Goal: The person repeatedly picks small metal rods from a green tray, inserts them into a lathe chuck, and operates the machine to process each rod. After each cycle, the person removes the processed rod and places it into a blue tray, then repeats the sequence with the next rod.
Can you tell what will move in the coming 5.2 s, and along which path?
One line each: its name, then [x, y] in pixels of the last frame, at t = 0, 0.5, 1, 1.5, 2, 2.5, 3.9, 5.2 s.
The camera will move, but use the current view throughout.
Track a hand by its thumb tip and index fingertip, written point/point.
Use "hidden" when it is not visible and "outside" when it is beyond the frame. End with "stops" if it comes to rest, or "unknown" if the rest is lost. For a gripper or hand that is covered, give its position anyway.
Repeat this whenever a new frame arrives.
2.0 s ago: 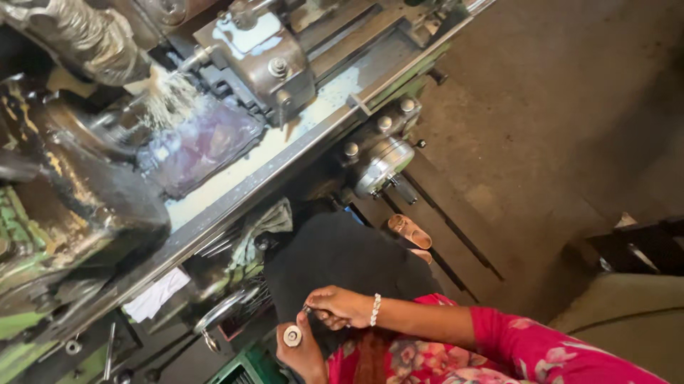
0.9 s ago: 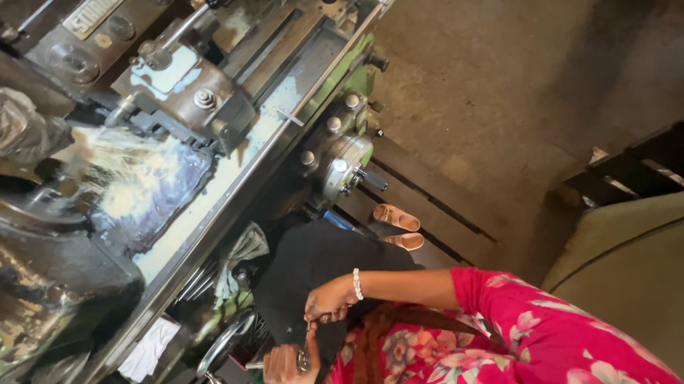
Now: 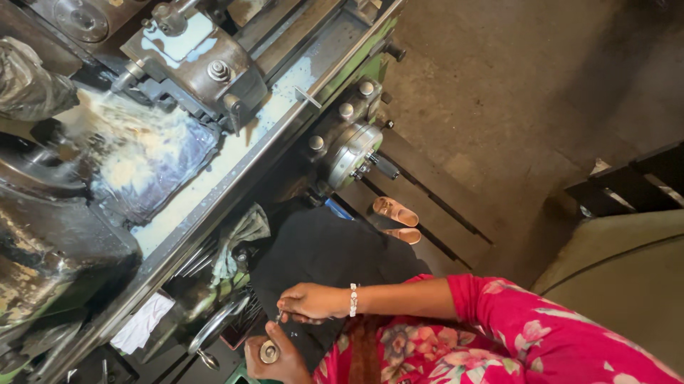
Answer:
steel rod: [268, 352] [255, 356] [304, 334] [303, 366] outside [243, 374] hidden hidden
steel rod: hidden hidden hidden hidden hidden hidden outside [261, 302]
ring-shaped lathe dog with screw: [269, 350] [290, 350] [285, 310] [293, 267] [305, 248] [301, 232] [297, 218] [237, 260]
left hand: [269, 320]/[276, 343] [283, 320]/[284, 345] [268, 307]/[277, 314] [267, 340]/[275, 347] outside [251, 373]/[237, 368] outside [232, 296]/[231, 280]
right hand: [279, 303]/[287, 319] [287, 313]/[304, 324] [282, 307]/[294, 301] [301, 267]/[302, 261] [313, 241]/[312, 242] [301, 219]/[303, 215] [293, 207]/[295, 204] [245, 253]/[251, 245]

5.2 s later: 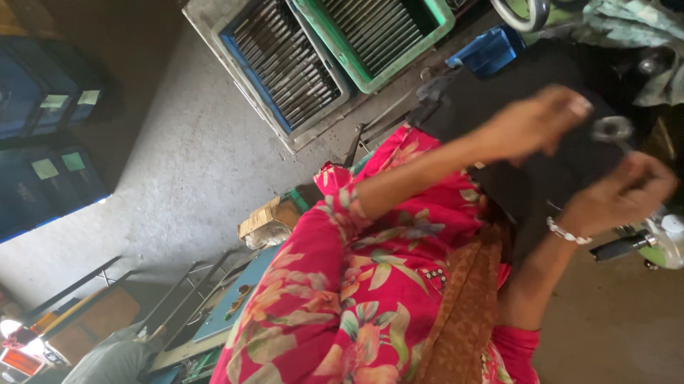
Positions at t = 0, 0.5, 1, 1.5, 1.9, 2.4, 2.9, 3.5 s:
steel rod: [524, 137] [570, 184] outside [532, 195] [627, 208] [575, 217] [643, 250] outside
ring-shaped lathe dog with screw: [613, 130] [622, 165] [595, 174] [480, 220] [481, 90] [494, 104] [506, 73] [592, 80]
left hand: [572, 115]/[577, 101] [617, 165]/[624, 170] [639, 182]/[650, 170] [499, 254]/[533, 237] [537, 121]/[533, 122] [519, 105]/[506, 128] [549, 119]/[537, 126] [673, 130]/[650, 136]
right hand: [633, 161]/[628, 162] [635, 200]/[647, 197] [624, 218]/[618, 208] [472, 220]/[467, 222] [592, 184]/[592, 182] [574, 180]/[587, 184] [623, 193]/[666, 208] outside

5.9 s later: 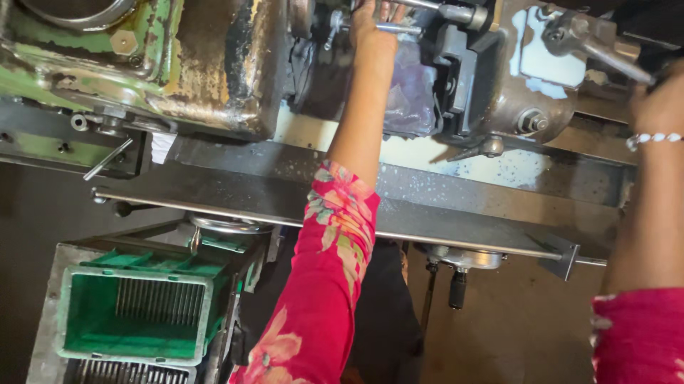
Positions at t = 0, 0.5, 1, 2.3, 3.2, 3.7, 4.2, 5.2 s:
steel rod: [393, 28] [337, 156] [264, 324] [280, 359] [309, 342] [212, 337] [210, 329] [188, 270]
steel rod: [411, 3] [413, 34] [413, 34] hidden hidden hidden hidden hidden
ring-shaped lathe dog with screw: [337, 23] [296, 148] [244, 305] [307, 344] [324, 306] [361, 287] [370, 276] [382, 268]
tailstock lever with black knob: [611, 59] [633, 81] [633, 81] [633, 81] hidden hidden hidden hidden
right hand: [644, 87]/[667, 74] [596, 293]/[589, 289] [430, 216]/[437, 205] [336, 321]/[328, 331] [345, 319]/[347, 318] [376, 290]/[380, 288] [383, 279]/[387, 278] [389, 271]/[395, 268]

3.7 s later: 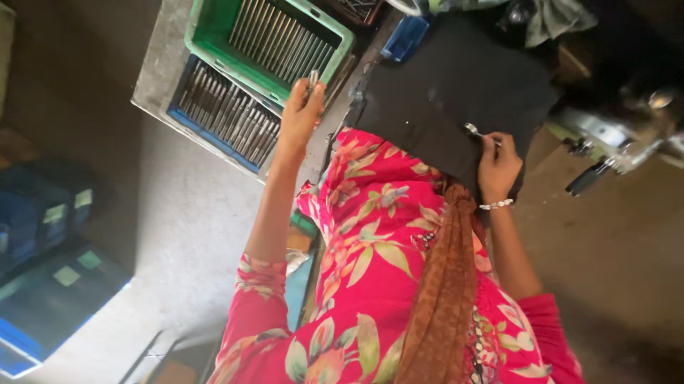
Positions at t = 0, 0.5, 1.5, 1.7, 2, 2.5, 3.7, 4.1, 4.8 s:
steel rod: [312, 83] [297, 86] [263, 36] hidden hidden hidden hidden hidden hidden
steel rod: hidden hidden hidden hidden hidden [240, 141] [375, 100] [468, 119] [548, 155]
ring-shaped lathe dog with screw: [471, 129] [478, 128] [499, 122] [496, 120] [497, 116] [496, 114] [490, 93] [536, 96] [548, 149]
left hand: [322, 86]/[323, 93] [304, 85]/[307, 83] [280, 50]/[258, 13] [296, 55]/[266, 23] [285, 73]/[270, 50] [255, 140]/[237, 135] [386, 57]/[394, 60] [523, 91]/[517, 110] [561, 168]/[579, 126]
right hand: [489, 137]/[493, 138] [499, 132]/[502, 134] [518, 122]/[523, 124] [518, 121]/[524, 123] [520, 117]/[525, 118] [519, 114]/[524, 115] [510, 101]/[514, 101] [533, 125]/[553, 122] [584, 167]/[554, 161]

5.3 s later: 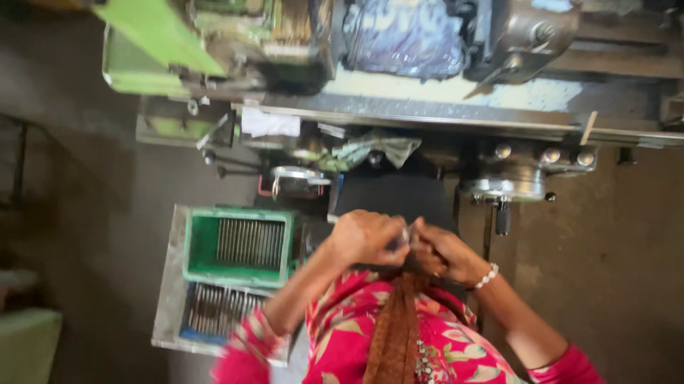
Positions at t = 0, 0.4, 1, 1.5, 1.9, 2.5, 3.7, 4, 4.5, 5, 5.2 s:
steel rod: hidden outside outside outside outside outside [408, 19] [404, 15] [406, 23] outside [354, 58]
steel rod: [363, 228] [356, 253] [374, 251] [385, 232] [403, 154] [425, 7] [412, 0] outside outside stops
ring-shaped lathe dog with screw: hidden outside outside outside outside outside [375, 19] [372, 19] [378, 20] outside [348, 55]
ring-shaped lathe dog with screw: [404, 237] [359, 221] [375, 214] [381, 192] [407, 126] outside [387, 0] outside outside stops
tailstock lever with black knob: hidden outside outside outside outside outside [578, 26] [565, 27] [576, 17] stops
left hand: [403, 244]/[398, 227] [361, 215]/[360, 224] [372, 206]/[374, 219] [391, 193]/[387, 208] [408, 144]/[398, 162] [415, 12]/[411, 10] [388, 24]/[388, 27] [384, 24]/[385, 25] [370, 32]/[379, 28] outside [354, 87]/[337, 83]
right hand: [424, 222]/[418, 238] [378, 224]/[381, 217] [393, 220]/[390, 206] [402, 203]/[413, 191] [419, 142]/[441, 159] [585, 24]/[612, 27] [603, 44]/[620, 41] [593, 58]/[603, 55] [649, 76]/[663, 83] [469, 189]/[472, 181] [461, 165]/[468, 159]

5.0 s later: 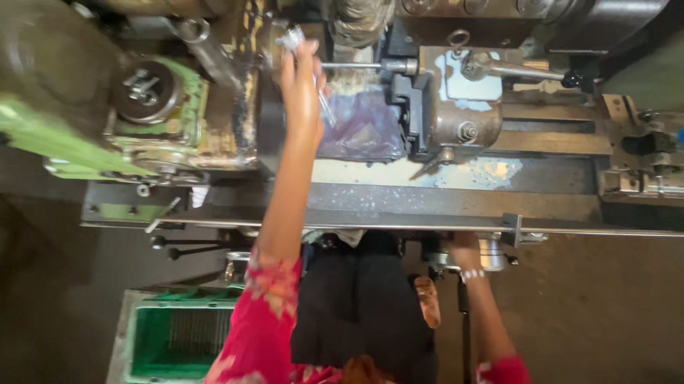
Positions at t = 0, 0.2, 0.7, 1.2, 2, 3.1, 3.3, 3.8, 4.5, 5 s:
steel rod: [315, 85] [261, 214] [309, 346] [276, 368] [280, 365] [205, 319] hidden hidden hidden hidden
steel rod: hidden hidden hidden hidden hidden hidden hidden outside outside [195, 340]
ring-shaped lathe dog with screw: [292, 41] [260, 200] [311, 346] outside [274, 356] [329, 329] [330, 331] [335, 333] [331, 330] [299, 351]
left hand: [304, 57]/[303, 56] [289, 193]/[274, 185] [342, 304]/[336, 316] [346, 343]/[328, 350] [323, 296]/[328, 316] [230, 304]/[213, 293] [243, 314]/[222, 303] outside outside [204, 346]/[204, 338]
right hand: [440, 232]/[443, 223] [429, 213]/[436, 204] [374, 301]/[364, 308] [361, 320]/[361, 337] [342, 309]/[349, 305] [380, 302]/[384, 300] [380, 302]/[385, 299] [382, 300]/[388, 296] [375, 295]/[382, 293] [350, 306]/[357, 302]

